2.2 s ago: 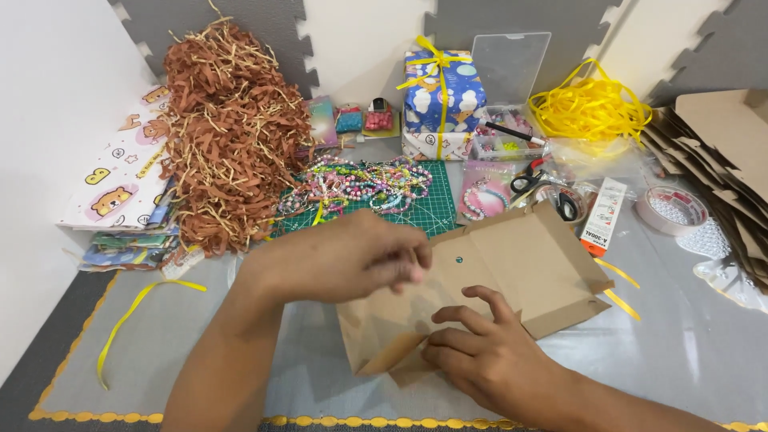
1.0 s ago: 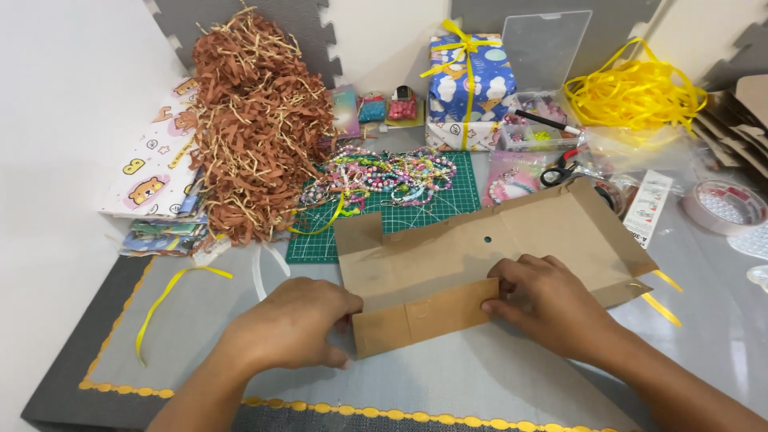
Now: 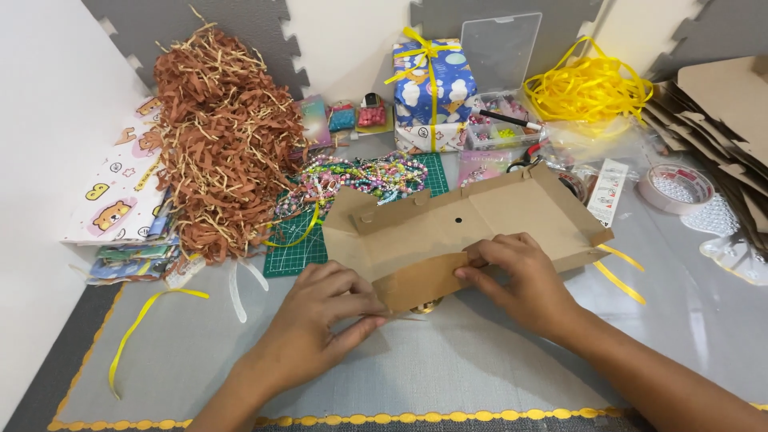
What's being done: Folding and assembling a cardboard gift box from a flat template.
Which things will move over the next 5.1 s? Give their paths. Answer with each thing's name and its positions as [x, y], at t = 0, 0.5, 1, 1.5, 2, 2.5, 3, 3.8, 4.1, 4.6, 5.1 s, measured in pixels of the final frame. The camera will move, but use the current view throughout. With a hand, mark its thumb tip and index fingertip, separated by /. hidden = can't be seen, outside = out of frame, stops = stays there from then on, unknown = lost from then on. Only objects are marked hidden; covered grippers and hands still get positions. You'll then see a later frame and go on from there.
brown cardboard box template: [458, 240] [465, 233] [454, 236] [445, 244] [432, 238] [440, 238] [437, 225] [440, 232] [433, 227] [439, 211] [459, 200]
left hand: [378, 326]/[382, 317] [391, 286]/[393, 276] [370, 274]/[374, 259] [397, 300]/[400, 291] [411, 311]/[412, 302] [428, 332]/[423, 284] [400, 311]/[403, 287] [416, 308]/[419, 309] [419, 305]/[420, 301] [417, 283]/[426, 272] [413, 267]/[424, 250]
right hand: [462, 278]/[464, 267] [473, 274]/[473, 264] [456, 288]/[455, 283] [471, 303]/[452, 253] [465, 282]/[462, 276] [450, 307]/[442, 282] [457, 297]/[455, 283] [446, 327]/[459, 335] [444, 326]/[454, 324] [446, 295]/[445, 292] [447, 270]/[453, 274]

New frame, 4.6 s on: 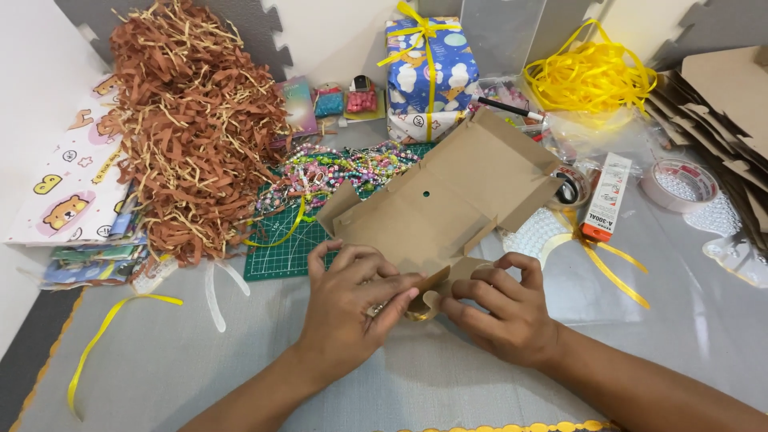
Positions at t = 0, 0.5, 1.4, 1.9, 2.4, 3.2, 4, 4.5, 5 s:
brown cardboard box template: [438, 214] [460, 201] [476, 204] [468, 209] [466, 206] [459, 214] [457, 210] [446, 210] [446, 209]
left hand: [414, 295]/[424, 282] [410, 276]/[422, 258] [422, 286]/[432, 274] [416, 285]/[427, 279] [429, 307]/[430, 285] [385, 270]/[388, 266] [439, 266]/[449, 262] [454, 256]/[452, 243] [446, 256]/[452, 240]
right hand: [445, 305]/[444, 303] [445, 278]/[453, 282] [445, 288]/[448, 291] [435, 298]/[437, 289] [438, 288]/[444, 281] [493, 267]/[484, 228] [490, 250]/[489, 245] [470, 243]/[467, 247] [463, 247]/[461, 251]

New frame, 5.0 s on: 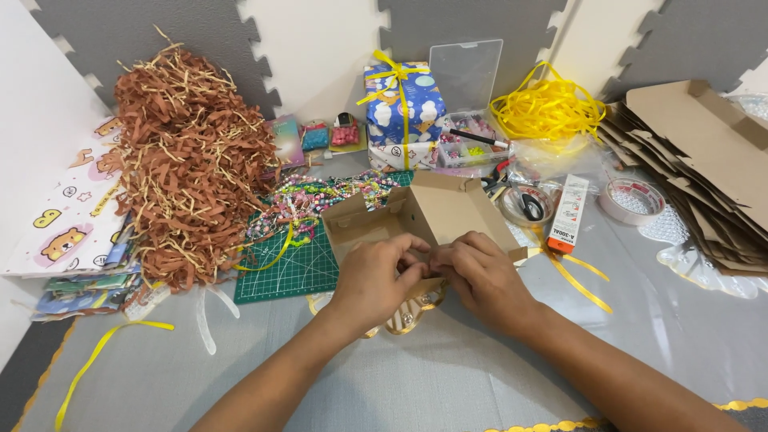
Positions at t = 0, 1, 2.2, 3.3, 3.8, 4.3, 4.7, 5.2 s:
brown cardboard box template: [420, 228] [410, 235] [411, 238] [406, 236] [407, 235] [410, 239] [403, 240] [398, 243]
left hand: [423, 271]/[427, 256] [410, 281]/[417, 280] [415, 283]/[416, 288] [411, 278]/[417, 281] [410, 280]/[417, 281] [414, 279]/[417, 282] [410, 291]/[410, 288] [407, 296]/[407, 291]
right hand: [435, 260]/[434, 264] [431, 285]/[437, 297] [435, 300]/[440, 310] [436, 295]/[426, 291] [437, 297]/[425, 302] [431, 292]/[425, 294] [431, 296]/[428, 300] [426, 297]/[425, 298]

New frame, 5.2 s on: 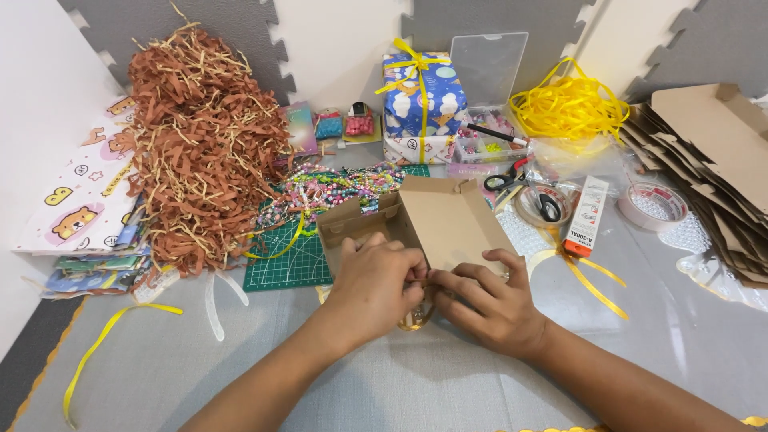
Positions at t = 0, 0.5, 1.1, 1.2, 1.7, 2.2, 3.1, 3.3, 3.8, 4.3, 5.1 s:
brown cardboard box template: [410, 236] [412, 237] [407, 238] [408, 238] [409, 238] [409, 239] [412, 240] [425, 237] [432, 240] [435, 238] [425, 237]
left hand: [416, 291]/[417, 286] [423, 283]/[426, 288] [421, 286]/[430, 287] [421, 285]/[427, 287] [419, 285]/[427, 288] [419, 286]/[428, 291] [423, 293]/[421, 294] [419, 290]/[421, 291] [427, 290]/[430, 296] [423, 288]/[425, 290] [433, 293]/[433, 299]
right hand: [437, 293]/[436, 295] [444, 301]/[439, 307] [443, 294]/[436, 300] [440, 290]/[444, 299] [445, 292]/[446, 301] [440, 299]/[446, 290] [438, 293]/[441, 287] [437, 294]/[443, 289] [462, 288]/[449, 292] [441, 290]/[449, 276] [456, 282]/[450, 282]

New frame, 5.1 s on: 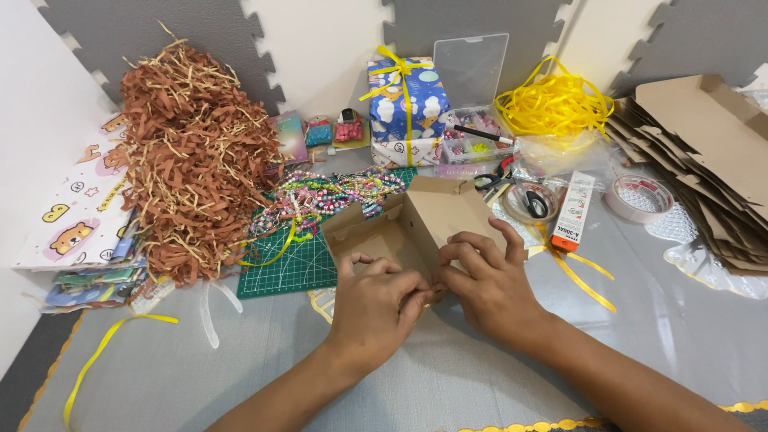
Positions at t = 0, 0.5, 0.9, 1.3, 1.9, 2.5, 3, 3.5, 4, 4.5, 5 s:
brown cardboard box template: [414, 238] [416, 257] [427, 259] [431, 258] [427, 276] [329, 242] [356, 238] [359, 233] stops
left hand: [423, 293]/[423, 298] [347, 221]/[334, 210] [352, 229]/[365, 243] [349, 245]/[386, 225] [380, 312]/[376, 295] [365, 295]/[356, 284] [398, 300]/[398, 280] [383, 287]/[391, 292] [401, 289]/[407, 283] [409, 265]/[413, 249] [413, 271]/[419, 271]
right hand: [446, 282]/[440, 281] [472, 238]/[471, 252] [469, 261]/[502, 246] [485, 244]/[497, 228] [480, 251]/[489, 235] [428, 302]/[422, 247] [426, 311]/[441, 288] [446, 272]/[451, 270] [437, 280]/[441, 276] [428, 292]/[436, 273] [434, 274]/[433, 277]

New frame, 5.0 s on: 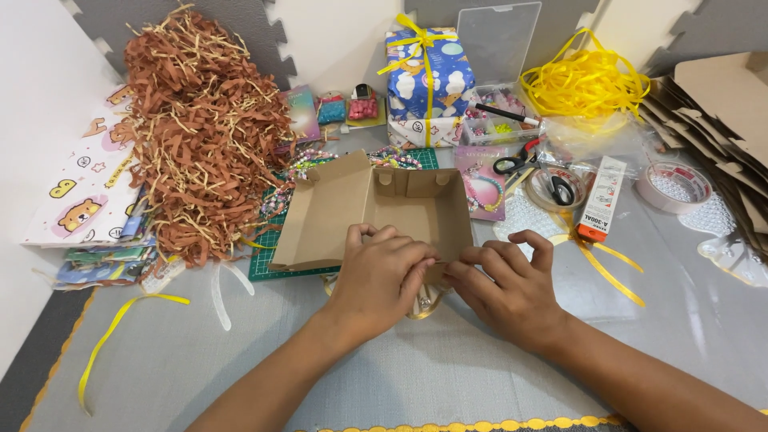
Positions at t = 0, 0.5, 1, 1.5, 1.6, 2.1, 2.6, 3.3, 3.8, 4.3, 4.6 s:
brown cardboard box template: [374, 216] [375, 214] [363, 222] [365, 225] [364, 226] [366, 224] [367, 225] [367, 226] [363, 230] [385, 214] [396, 214]
left hand: [430, 260]/[436, 260] [435, 254]/[446, 247] [426, 253]/[443, 254] [439, 265]/[445, 264] [439, 264]/[445, 262] [439, 265]/[454, 261] [438, 263]/[451, 258] [436, 256]/[450, 255] [440, 264]/[443, 264] [440, 252]/[433, 251] [392, 296]/[403, 255]
right hand: [452, 264]/[451, 267] [453, 264]/[452, 267] [458, 270]/[449, 266] [463, 261]/[466, 280] [462, 262]/[464, 281] [461, 263]/[468, 283] [466, 263]/[468, 278] [469, 251]/[469, 251] [455, 254]/[458, 244] [473, 244]/[475, 249] [480, 231]/[476, 228]

